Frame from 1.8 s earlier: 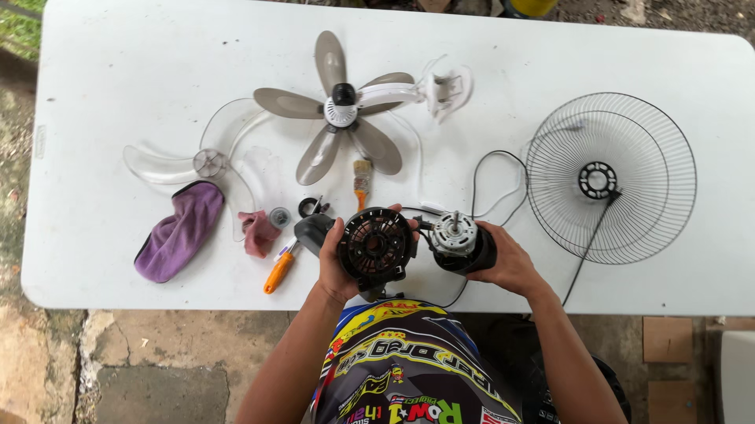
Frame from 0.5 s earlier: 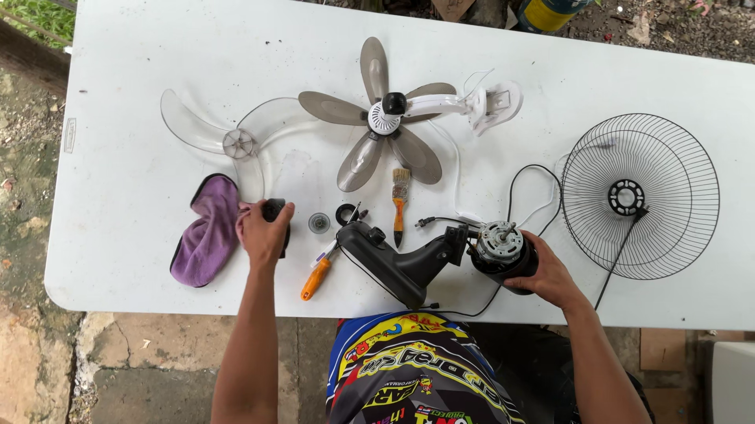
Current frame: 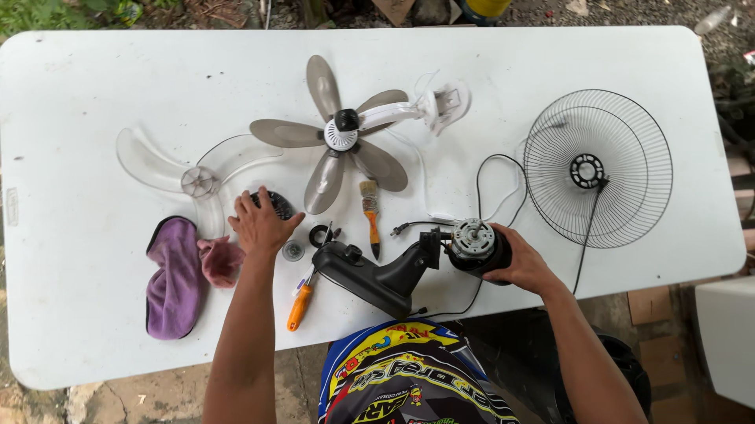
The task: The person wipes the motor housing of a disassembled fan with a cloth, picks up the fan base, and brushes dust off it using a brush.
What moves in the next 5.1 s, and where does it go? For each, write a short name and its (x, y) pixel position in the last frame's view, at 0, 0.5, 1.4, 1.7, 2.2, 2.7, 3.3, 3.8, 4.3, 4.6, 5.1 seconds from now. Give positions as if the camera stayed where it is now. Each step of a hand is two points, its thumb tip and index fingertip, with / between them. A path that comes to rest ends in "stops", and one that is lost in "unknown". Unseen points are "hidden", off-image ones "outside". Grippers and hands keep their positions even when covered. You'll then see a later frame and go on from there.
black plastic motor housing: (490, 253) (485, 253) (573, 245) (603, 245) (588, 231) (546, 242) (431, 288) (380, 299) (339, 346) (377, 303) (341, 368)
black fan base with motor: (395, 277) (395, 268) (420, 286) (435, 273) (440, 258) (428, 294) stops
purple and grey cloth: (175, 278) (175, 278) (175, 278) (175, 278) (175, 278) (175, 278) (176, 268) outside (235, 408) outside (241, 356)
left hand: (303, 215)/(262, 185) (437, 277)/(410, 232) (425, 281)/(393, 253) (452, 279)/(428, 253) (457, 254)/(427, 232) (354, 256)/(350, 250) (186, 312)/(176, 311) outside (275, 398)/(259, 388) outside/(340, 418) (252, 343)/(263, 325)
right hand: (484, 280)/(492, 224) (481, 279)/(487, 223) (563, 278)/(603, 222) (588, 277)/(653, 234) (609, 270)/(608, 240) (593, 261)/(565, 239) (465, 306)/(439, 274) (418, 291)/(388, 271) (366, 350)/(344, 304) (420, 296)/(386, 273) (353, 401)/(346, 302)

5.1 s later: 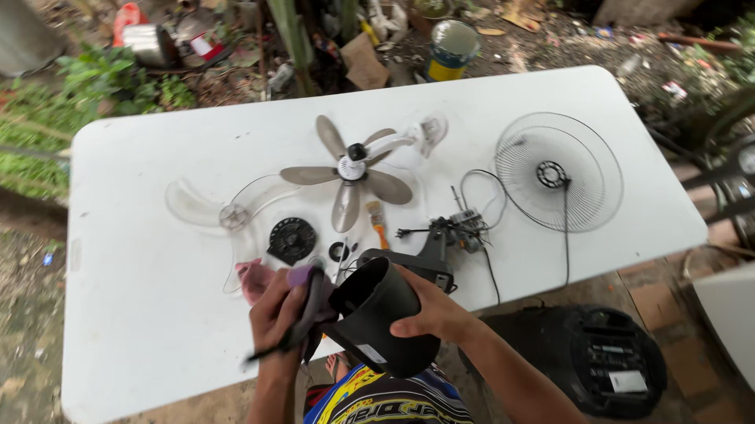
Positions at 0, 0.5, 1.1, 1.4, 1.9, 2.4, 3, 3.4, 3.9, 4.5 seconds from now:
black plastic motor housing: (381, 316) (401, 329) (378, 304) (394, 292) (430, 294) (452, 285) (443, 280) (454, 295) (458, 293) (499, 288)
purple and grey cloth: (304, 294) (376, 320) (338, 264) (284, 271) (369, 271) (321, 267) (348, 254) (378, 268) (395, 305) (315, 315)
left hand: (310, 289)/(317, 277) (385, 321)/(374, 296) (319, 279)/(322, 276) (254, 273)/(252, 257) (409, 281)/(401, 255) (290, 242)/(308, 245) (356, 261)/(350, 248) (386, 270)/(384, 258) (445, 319)/(450, 306) (273, 299)/(273, 272)
right hand: (397, 330)/(377, 269) (391, 360)/(401, 279) (466, 306)/(399, 304) (438, 303)/(412, 285) (434, 337)/(451, 276) (457, 341)/(504, 276) (448, 324)/(509, 268) (446, 344)/(498, 269) (439, 328)/(480, 269) (543, 253)/(519, 252)

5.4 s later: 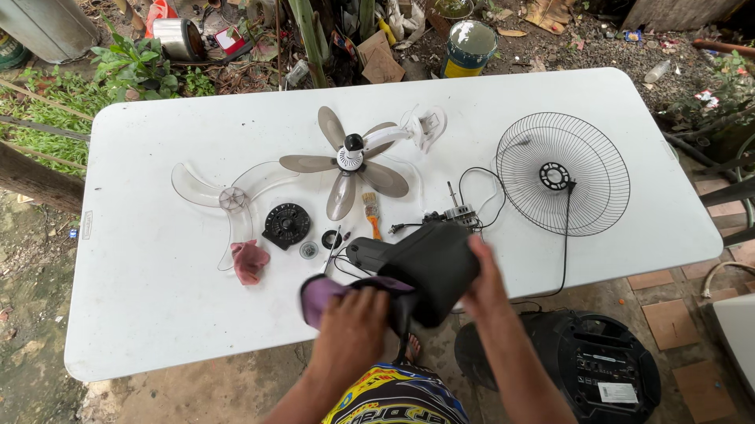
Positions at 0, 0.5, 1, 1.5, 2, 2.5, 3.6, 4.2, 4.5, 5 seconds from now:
black plastic motor housing: (431, 271) (471, 260) (420, 259) (411, 274) (383, 258) (342, 275) (354, 325) (376, 315) (395, 286) (397, 276)
purple and grey cloth: (348, 297) (211, 335) (263, 312) (269, 314) (242, 344) hidden hidden (373, 375) (367, 349) (262, 326)
left hand: (371, 333)/(372, 307) (231, 338)/(252, 340) (235, 329)/(234, 330) (243, 321)/(239, 332) (215, 330)/(242, 321) (362, 308)/(371, 284) (365, 345)/(358, 314) (376, 370)/(377, 337) (368, 368)/(376, 339) (272, 315)/(269, 290)
right hand: (478, 236)/(453, 235) (520, 211)/(476, 212) (460, 210)/(416, 217) (447, 235)/(408, 233) (416, 230)/(380, 227) (378, 254)/(353, 249) (393, 298)/(368, 271) (416, 284)/(395, 269) (432, 262)/(412, 255) (450, 249)/(421, 247)

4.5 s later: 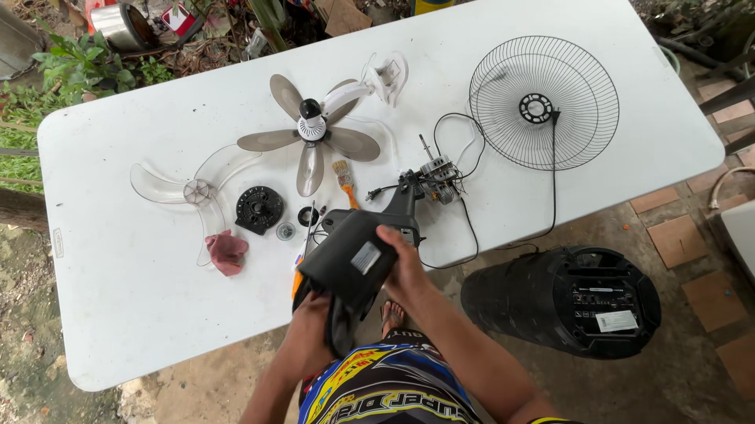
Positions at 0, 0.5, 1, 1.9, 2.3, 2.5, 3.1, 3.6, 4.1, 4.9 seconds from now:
black plastic motor housing: (352, 259) (351, 249) (304, 288) (311, 322) (380, 268) (363, 275) (390, 266) (345, 280) (371, 236) (344, 251)
purple and grey cloth: (339, 323) (194, 328) (296, 341) (281, 255) (202, 301) (196, 338) (270, 339) (247, 328) (257, 325) (239, 299)
left hand: (341, 341)/(346, 311) (218, 310)/(217, 284) (310, 327)/(318, 300) (289, 277)/(307, 272) (219, 317)/(232, 286) (254, 323)/(255, 291) (307, 346)/(302, 314) (364, 306)/(362, 276) (257, 330)/(260, 301) (278, 307)/(279, 299)
right hand: (384, 230)/(368, 225) (393, 216)/(368, 217) (330, 268)/(337, 251) (331, 276)/(310, 288) (377, 239)/(327, 240) (390, 236)/(350, 236) (394, 239)/(349, 231) (378, 243)/(344, 248) (397, 203)/(348, 196) (377, 233)/(358, 221)

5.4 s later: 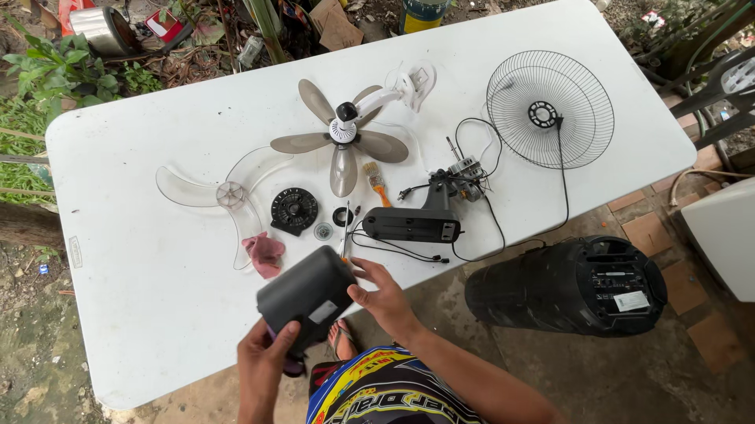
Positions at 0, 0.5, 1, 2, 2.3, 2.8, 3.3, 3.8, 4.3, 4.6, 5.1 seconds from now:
black plastic motor housing: (307, 296) (219, 302) (240, 299) stops
black fan base with motor: (434, 210) (434, 210) (454, 192) (517, 135) (541, 102) (657, 25) (676, 51) (672, 53) (639, 94) (602, 81) (579, 98)
purple and grey cloth: (289, 359) (202, 346) (153, 365) (217, 365) (232, 363) (255, 356) (277, 337) stops
left hand: (294, 324)/(294, 321) (196, 306)/(192, 315) (158, 357)/(140, 364) (216, 366)/(208, 372) (240, 349)/(233, 369) (235, 355)/(216, 387) (494, 211)/(466, 174) (491, 211)/(516, 145) (491, 252)/(495, 200) (455, 266)/(450, 234) (340, 313)/(320, 307)
right hand: (353, 289)/(354, 260) (491, 247)/(481, 248) (455, 214)/(446, 223) (470, 217)/(474, 207) (475, 207)/(482, 186) (623, 110)/(616, 85) (698, 52)/(671, 44) (530, 173)/(534, 142) (546, 206)/(500, 177) (520, 213)/(495, 197) (512, 225)/(493, 207)

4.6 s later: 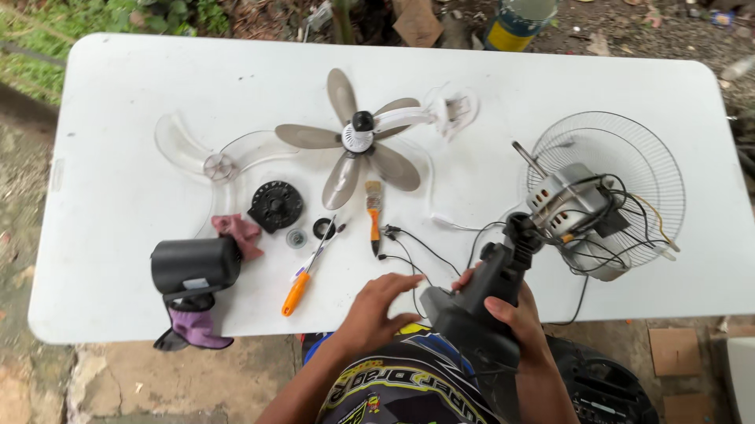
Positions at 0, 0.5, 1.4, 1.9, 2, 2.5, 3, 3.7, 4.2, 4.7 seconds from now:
black fan base with motor: (485, 296) (481, 300) (462, 325) (441, 340) (441, 341) (441, 331) stops
left hand: (410, 320)/(418, 284) (297, 309)/(281, 296) (435, 288)/(432, 285) (432, 293)/(427, 301) (432, 293)/(423, 303) (422, 285)/(415, 311) (432, 311)/(429, 288) (417, 297)/(413, 305) (422, 320)/(420, 300) (423, 298)/(417, 288)
right hand: (490, 302)/(479, 266) (481, 308)/(477, 274) (460, 345)/(449, 293) (441, 329)/(438, 299) (437, 316)/(436, 290) (438, 303)/(430, 283) (448, 305)/(433, 282) (462, 310)/(429, 289) (469, 298)/(431, 285) (462, 290)/(427, 281)

